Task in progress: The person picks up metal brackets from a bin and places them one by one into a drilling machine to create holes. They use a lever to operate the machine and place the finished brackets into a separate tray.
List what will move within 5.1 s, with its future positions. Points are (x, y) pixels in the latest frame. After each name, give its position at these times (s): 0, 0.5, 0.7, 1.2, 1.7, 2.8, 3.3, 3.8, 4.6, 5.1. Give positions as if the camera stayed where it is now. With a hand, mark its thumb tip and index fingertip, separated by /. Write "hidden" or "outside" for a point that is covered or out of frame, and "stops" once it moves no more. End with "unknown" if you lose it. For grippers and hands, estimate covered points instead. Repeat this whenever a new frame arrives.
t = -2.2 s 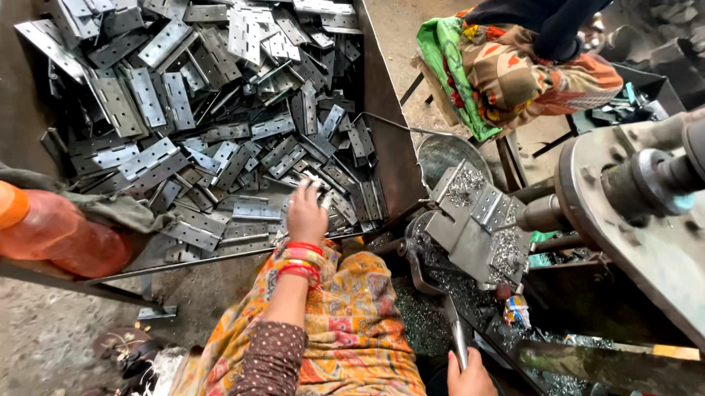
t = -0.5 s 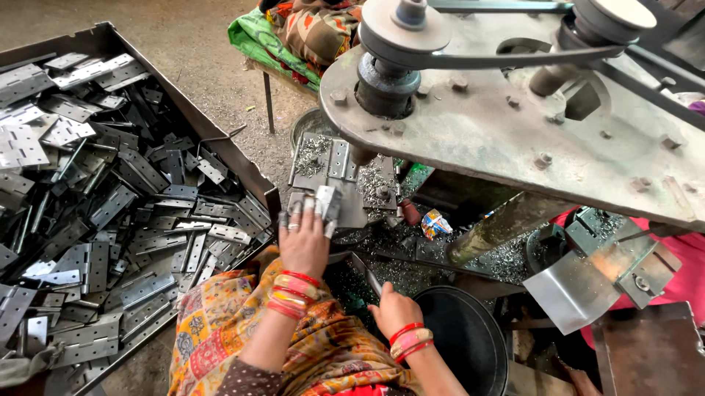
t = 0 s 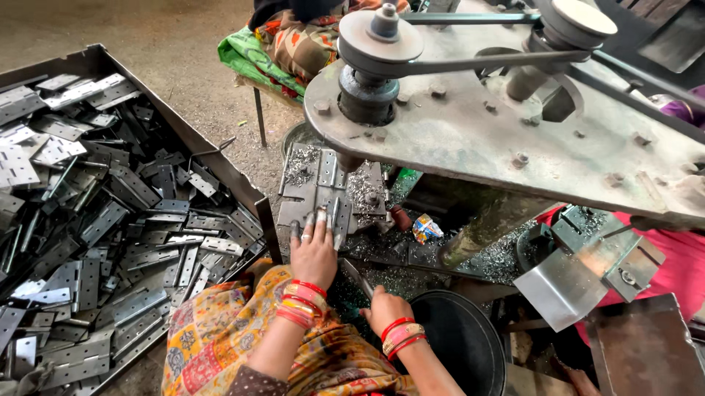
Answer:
steel hinge bracket: (333, 169) (334, 159) (332, 158) (334, 155) (331, 162) hidden hidden hidden hidden hidden
steel hinge bracket: (332, 215) (334, 193) (333, 191) (336, 189) (334, 193) (332, 176) (336, 187) (336, 187) (335, 174) (327, 173)
left hand: (330, 239)/(326, 221) (332, 214)/(327, 201) (333, 210)/(326, 200) (334, 204)/(331, 194) (331, 212)/(328, 201) (332, 196)/(329, 188) (340, 213)/(334, 201) (332, 208)/(330, 199) (332, 200)/(330, 196) (332, 203)/(326, 203)
right hand: (363, 310)/(381, 298) (361, 300)/(377, 300) (358, 309)/(369, 308) (361, 304)/(377, 303) (361, 311)/(379, 308) (357, 307)/(370, 306) (361, 309)/(375, 312) (362, 310)/(377, 307) (362, 309)/(377, 306) (355, 308)/(369, 305)

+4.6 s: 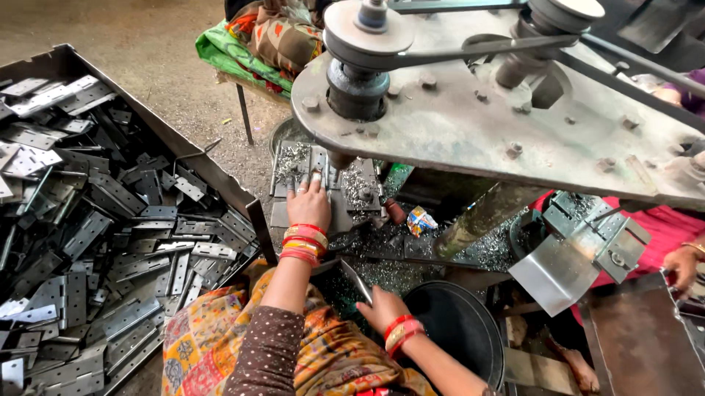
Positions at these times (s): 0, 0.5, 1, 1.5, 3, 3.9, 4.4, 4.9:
metal lever handle: (358, 283) (351, 279) (352, 279) (355, 277) (354, 294) (355, 285) (340, 286) (364, 270)
steel hinge bracket: (324, 172) (316, 170) (325, 225) (312, 205) (323, 189) (318, 180) (319, 177) (315, 164)
left hand: (322, 198)/(321, 194) (323, 201)/(317, 201) (327, 231)/(325, 226) (317, 223)/(303, 202) (323, 207)/(319, 199) (319, 206)/(315, 199) (311, 208)/(308, 194) (157, 278)/(142, 276)
right hand: (360, 305)/(375, 301) (353, 304)/(367, 300) (353, 301)/(368, 295) (356, 302)/(373, 297) (356, 312)/(367, 311) (358, 309)/(375, 305) (348, 315)/(358, 310) (365, 290)/(379, 281)

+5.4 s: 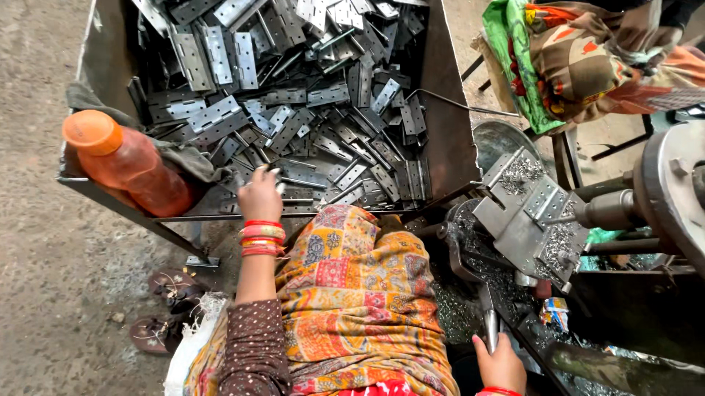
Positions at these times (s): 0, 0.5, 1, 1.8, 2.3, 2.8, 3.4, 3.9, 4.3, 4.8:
metal lever handle: (488, 316) (419, 341) (424, 336) (433, 325) (434, 332) (437, 330) (436, 332) (413, 332) (421, 335) (428, 332)
steel hinge bracket: (544, 201) (544, 201) (544, 201) (544, 201) (544, 201) (544, 201) (534, 228) (531, 221) stops
steel hinge bracket: hidden hidden hidden hidden (437, 232) (460, 257) (469, 240) stops
left hand: (277, 185)/(274, 172) (232, 233)/(235, 221) (353, 311)/(342, 295) (434, 258)/(438, 239) (428, 247)/(430, 218) (449, 279)/(451, 252) (460, 259)/(459, 241) (454, 259)/(452, 244) (459, 254)/(455, 247) (459, 253)/(457, 247)
right hand: (476, 338)/(493, 342) (408, 359)/(423, 358) (380, 346)/(396, 340) (423, 352)/(438, 356) (425, 354)/(443, 359) (429, 352)/(448, 355) (427, 356)/(444, 363) (404, 355)/(418, 353) (411, 354)/(424, 360) (420, 355)/(434, 364)

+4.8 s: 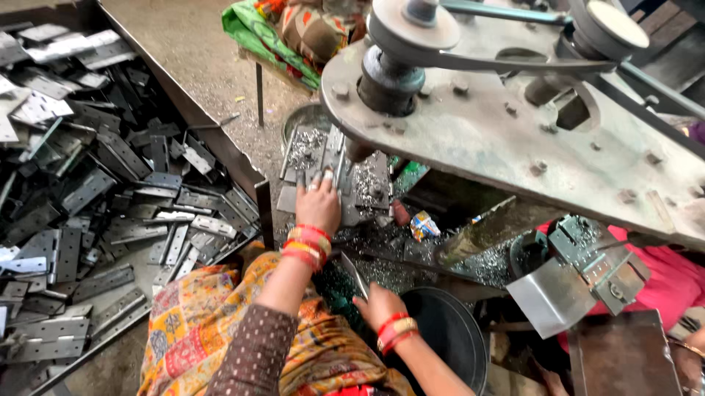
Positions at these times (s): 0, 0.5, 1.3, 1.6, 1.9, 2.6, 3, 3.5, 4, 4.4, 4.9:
metal lever handle: (355, 276) (350, 285) (351, 272) (353, 273) (352, 272) (351, 275) (351, 279) (350, 284) (353, 278) (349, 286) (351, 290)
steel hinge bracket: (335, 176) (335, 166) (332, 176) (341, 219) (338, 181) (336, 191) (335, 181) (335, 183) (335, 177) (335, 174) (337, 165)
left hand: (333, 197)/(331, 192) (334, 196)/(330, 195) (334, 208)/(330, 202) (338, 239)/(337, 230) (350, 204)/(346, 195) (335, 211)/(330, 195) (333, 205)/(329, 189) (332, 204)/(328, 191) (331, 200)/(328, 189) (331, 202)/(328, 193) (330, 195)/(327, 188)

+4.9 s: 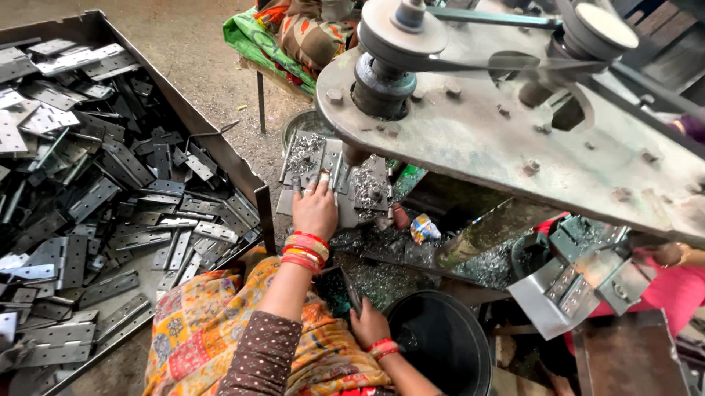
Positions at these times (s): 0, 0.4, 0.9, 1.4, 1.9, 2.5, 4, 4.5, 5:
metal lever handle: (352, 293) (356, 280) (355, 284) (362, 265) (361, 270) (359, 279) (358, 277) (353, 287) (358, 285)
steel hinge bracket: (335, 168) (335, 159) (335, 154) (335, 154) (335, 154) (335, 154) (335, 154) (335, 149) (341, 142)
steel hinge bracket: hidden hidden hidden hidden (51, 325) (227, 213) (330, 185) (332, 187) (337, 179)
left hand: (329, 198)/(326, 192) (332, 195)/(329, 192) (322, 214)/(321, 202) (101, 328)/(63, 329) (80, 326)/(67, 321) (222, 215)/(217, 204) (330, 204)/(326, 189) (331, 205)/(326, 196) (337, 198)/(334, 193)
right hand: (351, 307)/(362, 301) (357, 304)/(374, 302) (354, 300)/(366, 295) (361, 290)/(375, 290) (359, 294)/(374, 294) (358, 301)/(372, 297) (357, 297)/(372, 298) (351, 305)/(362, 303) (355, 306)/(368, 304)

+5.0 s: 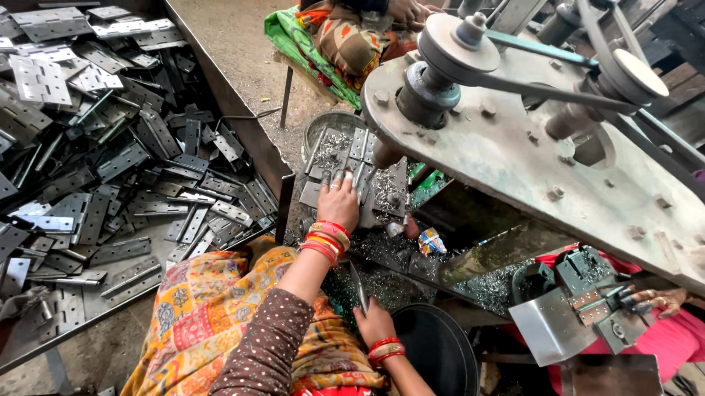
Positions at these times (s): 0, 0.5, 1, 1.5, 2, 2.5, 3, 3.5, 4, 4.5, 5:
steel hinge bracket: (355, 179) (352, 178) (350, 179) (354, 170) (356, 174) (357, 168) (359, 162) (357, 164) (359, 162) stops
right hand: (354, 306)/(366, 306) (359, 298)/(375, 297) (356, 298)/(373, 298) (358, 296)/(371, 295) (353, 301)/(364, 302) (360, 302)/(376, 303) (359, 297)/(376, 297) (351, 304)/(363, 300) (354, 305)/(367, 307) (359, 298)/(377, 297) (351, 306)/(362, 306)

